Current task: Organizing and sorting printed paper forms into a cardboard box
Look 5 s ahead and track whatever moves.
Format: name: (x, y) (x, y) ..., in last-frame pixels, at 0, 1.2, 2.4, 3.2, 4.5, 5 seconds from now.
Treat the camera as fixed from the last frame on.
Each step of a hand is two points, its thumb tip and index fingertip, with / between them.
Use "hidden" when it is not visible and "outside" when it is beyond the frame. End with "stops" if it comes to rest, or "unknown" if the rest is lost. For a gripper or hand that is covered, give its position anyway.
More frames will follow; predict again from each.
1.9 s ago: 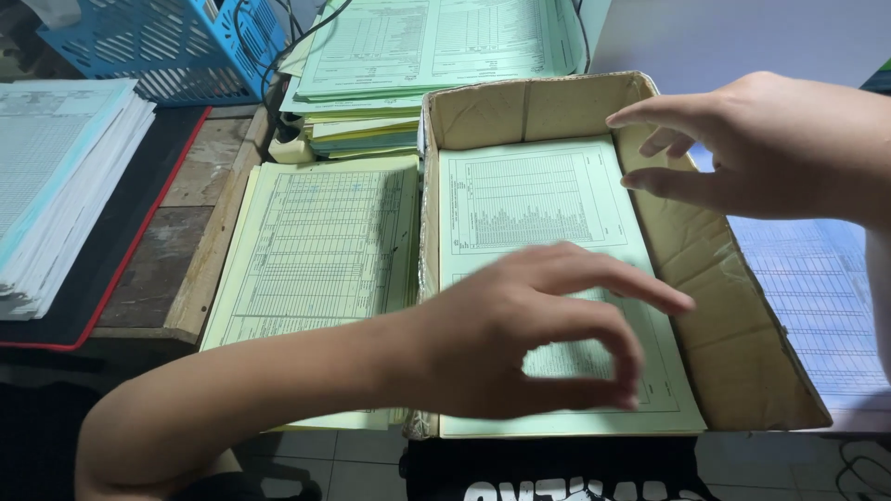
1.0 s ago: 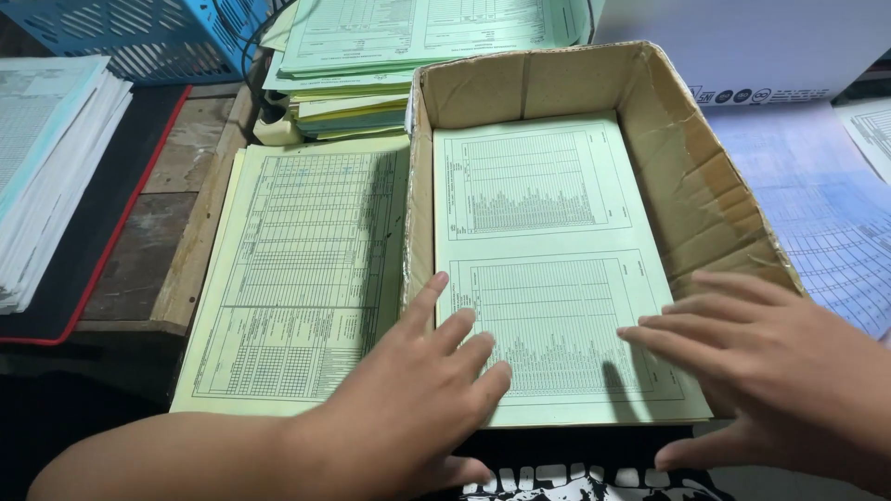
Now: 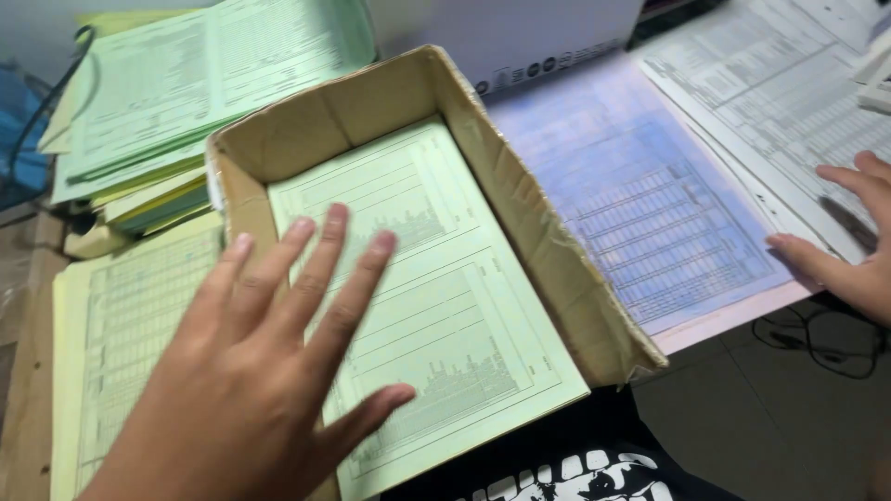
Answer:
white printed form: (780, 125) (768, 116) (684, 63) (417, 240) (413, 259) (413, 259)
left hand: (414, 393)/(375, 225) (720, 329)/(689, 285) (701, 259)/(792, 169) (329, 401)/(335, 353) (313, 393)/(196, 249) (393, 399)/(329, 236)
right hand: (791, 233)/(826, 166) (874, 193)/(870, 198) (781, 220)/(790, 215) (559, 358)/(499, 348) (611, 253)/(579, 145) (635, 265)/(605, 193)

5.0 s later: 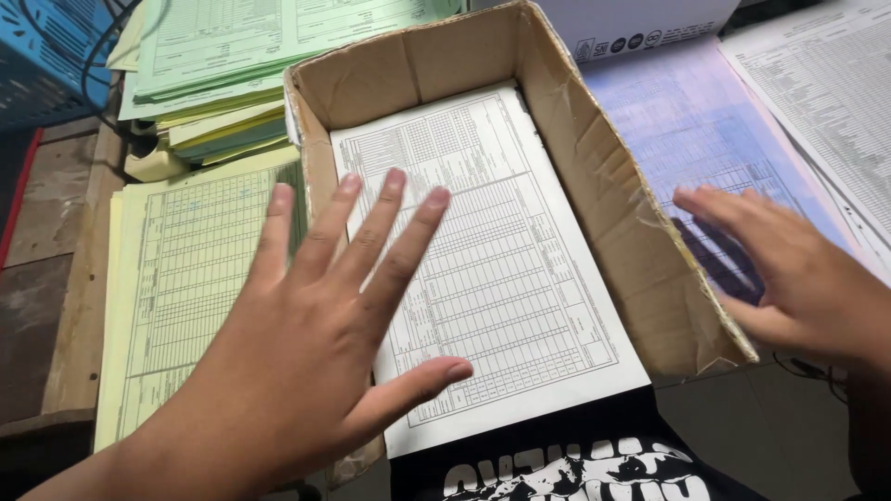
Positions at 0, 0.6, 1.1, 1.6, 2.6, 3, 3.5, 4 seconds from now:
blue-stained printed form: (703, 153) (703, 153) (774, 151) (764, 144) (462, 208) (450, 275) (447, 257) (447, 257)
left hand: (471, 365)/(435, 184) (699, 381)/(751, 267) (759, 245)/(762, 184) (753, 264)/(759, 204) (413, 455)/(406, 337) (386, 403)/(363, 408) (373, 395)/(356, 378) (265, 436)/(246, 329)
right hand: (714, 266)/(696, 185) (726, 386)/(692, 273) (774, 266)/(805, 270) outside/(835, 269) (600, 334)/(553, 303) (556, 405)/(533, 382) (596, 397)/(506, 316) (491, 339)/(411, 251)

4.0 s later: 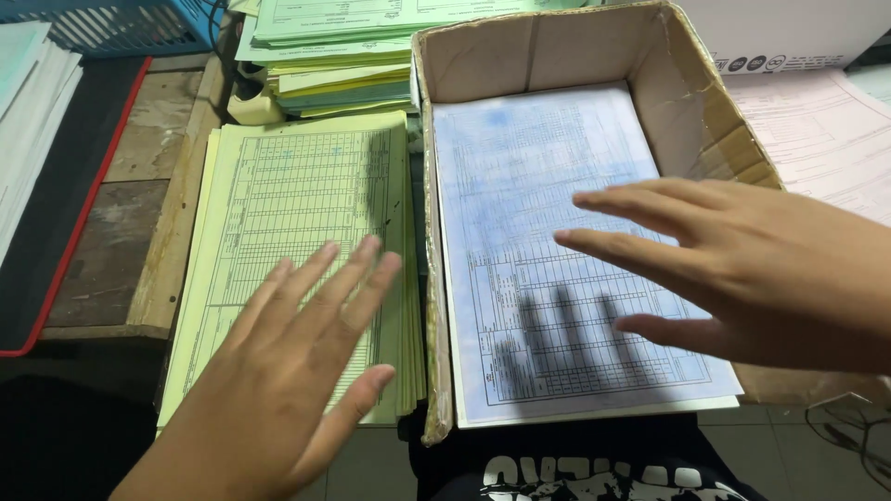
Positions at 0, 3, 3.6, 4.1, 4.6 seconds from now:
open cardboard box: (592, 216) (592, 216) (483, 217) (489, 222) (466, 213)
yellow form with tables: (292, 257) (292, 257) (292, 257) (292, 257) (435, 249)
left hand: (399, 392)/(408, 280) (352, 338)/(307, 208) (324, 296)/(335, 202) (346, 305)/(319, 196) (403, 387)/(430, 353)

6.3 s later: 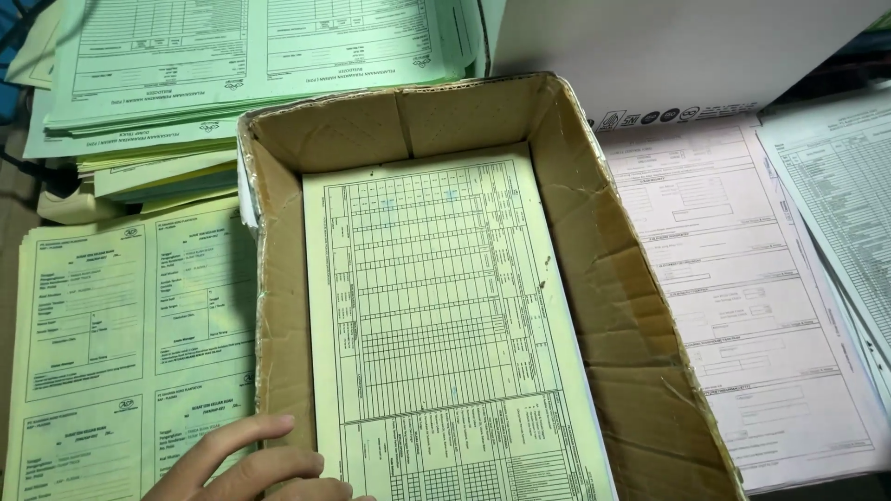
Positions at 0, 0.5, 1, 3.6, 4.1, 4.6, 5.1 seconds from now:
left hand: outside outside/(397, 489) outside outside outside outside outside

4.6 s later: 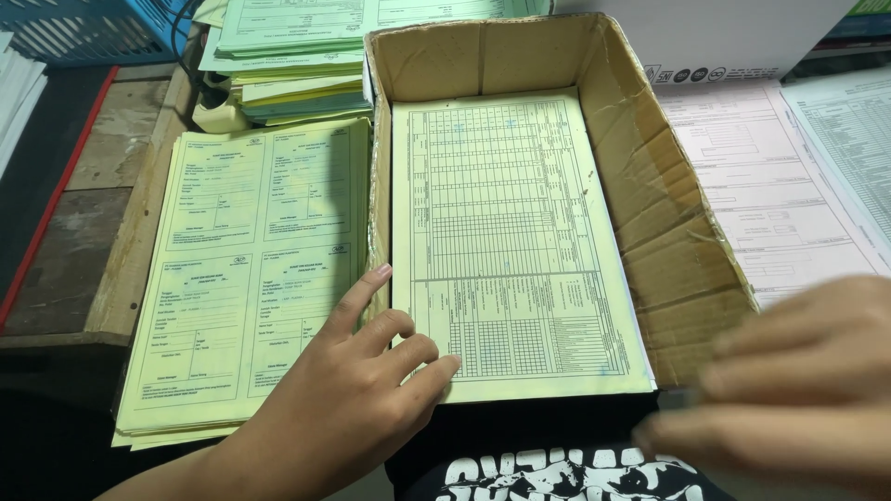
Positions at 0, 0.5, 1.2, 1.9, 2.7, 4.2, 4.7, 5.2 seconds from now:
blue-stained printed form: hidden hidden hidden (531, 333) (522, 348) (507, 349) hidden hidden
yellow form with tables: (508, 244) (508, 244) (500, 241) (502, 218) (496, 232) (493, 235) (494, 242) (494, 242)
left hand: (441, 377)/(444, 368) (433, 371)/(407, 390) (428, 363)/(400, 386) (436, 352)/(435, 350) (431, 354)/(412, 355) (442, 368)/(403, 343) (377, 318)/(377, 268) (342, 48)/(332, 14)
right hand: (666, 423)/(641, 404) (612, 399)/(580, 339) (616, 353)/(591, 335) (631, 257)/(601, 201) (626, 310)/(589, 291) (608, 353)/(571, 284) (605, 356)/(575, 292) (522, 199)/(510, 150)

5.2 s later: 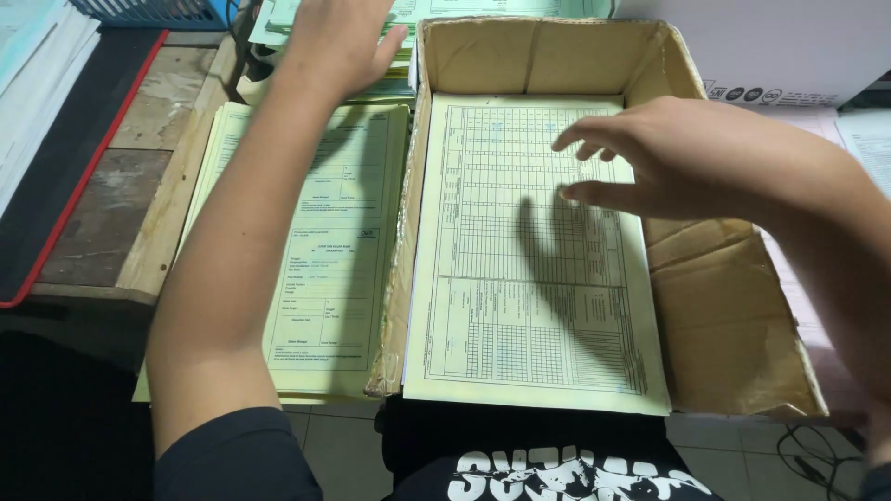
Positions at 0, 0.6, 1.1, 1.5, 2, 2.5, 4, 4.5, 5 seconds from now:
green printed form: (418, 10) (431, 7) (436, 2) outside outside (553, 91) (545, 233) stops
left hand: (402, 35)/outside (400, 26)/(390, 52) (393, 24)/(394, 16) (397, 7)/(403, 5) outside (446, 4)/outside (507, 378)/(520, 372) (514, 384)/(525, 373) (499, 376)/(535, 358)
right hand: (573, 208)/(565, 156) (556, 189)/(547, 172) (560, 189)/(551, 172) (563, 186)/(557, 171) (575, 177)/(567, 157) unknown

